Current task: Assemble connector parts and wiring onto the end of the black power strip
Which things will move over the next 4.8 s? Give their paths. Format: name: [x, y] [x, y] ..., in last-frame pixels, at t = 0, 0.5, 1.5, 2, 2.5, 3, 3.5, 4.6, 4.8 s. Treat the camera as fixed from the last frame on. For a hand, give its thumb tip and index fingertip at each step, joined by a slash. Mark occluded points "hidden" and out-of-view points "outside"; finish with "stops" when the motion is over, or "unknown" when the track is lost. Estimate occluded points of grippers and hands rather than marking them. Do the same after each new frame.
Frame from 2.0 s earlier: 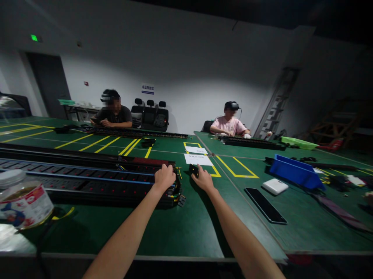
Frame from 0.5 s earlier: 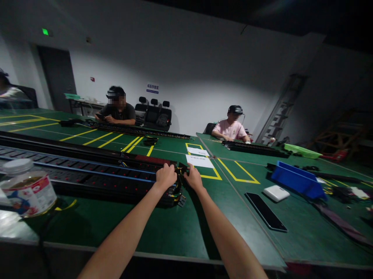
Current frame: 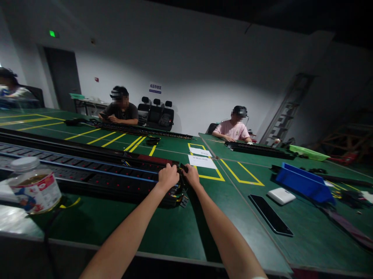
black plastic connector housing: [185, 169] [194, 192] [194, 192] [194, 192] [194, 192] [196, 189] [196, 190] [198, 187] [198, 187]
right hand: [183, 170]/[184, 168] [193, 173]/[192, 174] [189, 183]/[186, 178] [196, 177]/[197, 184] [196, 178]/[194, 174] [193, 181]/[195, 189] [198, 193]/[196, 189] [202, 183]/[201, 182] [204, 182]/[200, 180]

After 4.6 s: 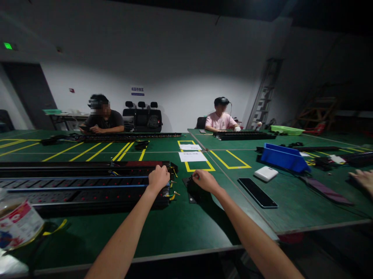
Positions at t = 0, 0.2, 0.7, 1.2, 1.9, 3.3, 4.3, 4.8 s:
small black terminal block: [193, 198] [193, 198] [193, 198] [195, 196] [194, 190] [193, 188] hidden hidden
right hand: [194, 179]/[193, 177] [195, 177]/[192, 176] [192, 178]/[191, 175] [199, 197]/[201, 195] [200, 199]/[199, 195] [195, 195]/[189, 173] [195, 179]/[193, 177] [194, 180]/[195, 181]

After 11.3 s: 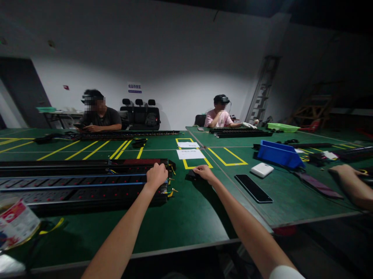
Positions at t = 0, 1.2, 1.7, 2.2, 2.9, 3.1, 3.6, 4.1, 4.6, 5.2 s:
right hand: [193, 170]/[194, 174] [195, 169]/[193, 167] [195, 169]/[192, 168] [195, 169]/[192, 168] [195, 169]/[194, 166] [196, 169]/[194, 167] [197, 169]/[194, 167] [197, 169]/[195, 170] [196, 177]/[195, 171] [196, 177]/[196, 173]

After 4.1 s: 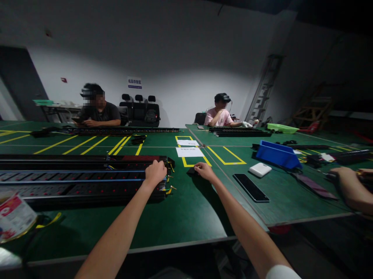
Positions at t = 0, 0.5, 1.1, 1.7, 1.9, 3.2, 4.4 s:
right hand: [195, 167]/[194, 168] [194, 175]/[193, 169] [195, 175]/[194, 171] [178, 188]/[174, 183] [177, 190]/[173, 184] [174, 181]/[169, 181] [176, 175]/[177, 183]

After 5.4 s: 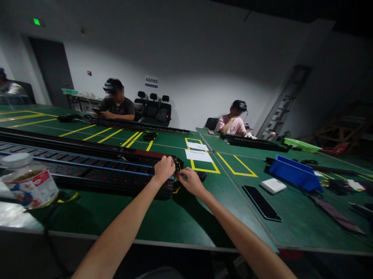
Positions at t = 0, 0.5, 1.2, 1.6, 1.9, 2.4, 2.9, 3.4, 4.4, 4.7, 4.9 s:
short wire with connector: [177, 177] [176, 176] [176, 175] [179, 169] [192, 176] [192, 175] [189, 176] [190, 177] [188, 174] [191, 175] [192, 176]
right hand: [179, 176]/[177, 176] [177, 175]/[177, 176] [176, 176]/[176, 176] [180, 166]/[181, 169] [195, 161]/[195, 166] [198, 168]/[195, 168] [192, 172]/[189, 168] [194, 170]/[194, 172] [188, 167]/[188, 168] [197, 167]/[198, 164] [200, 167]/[201, 167]

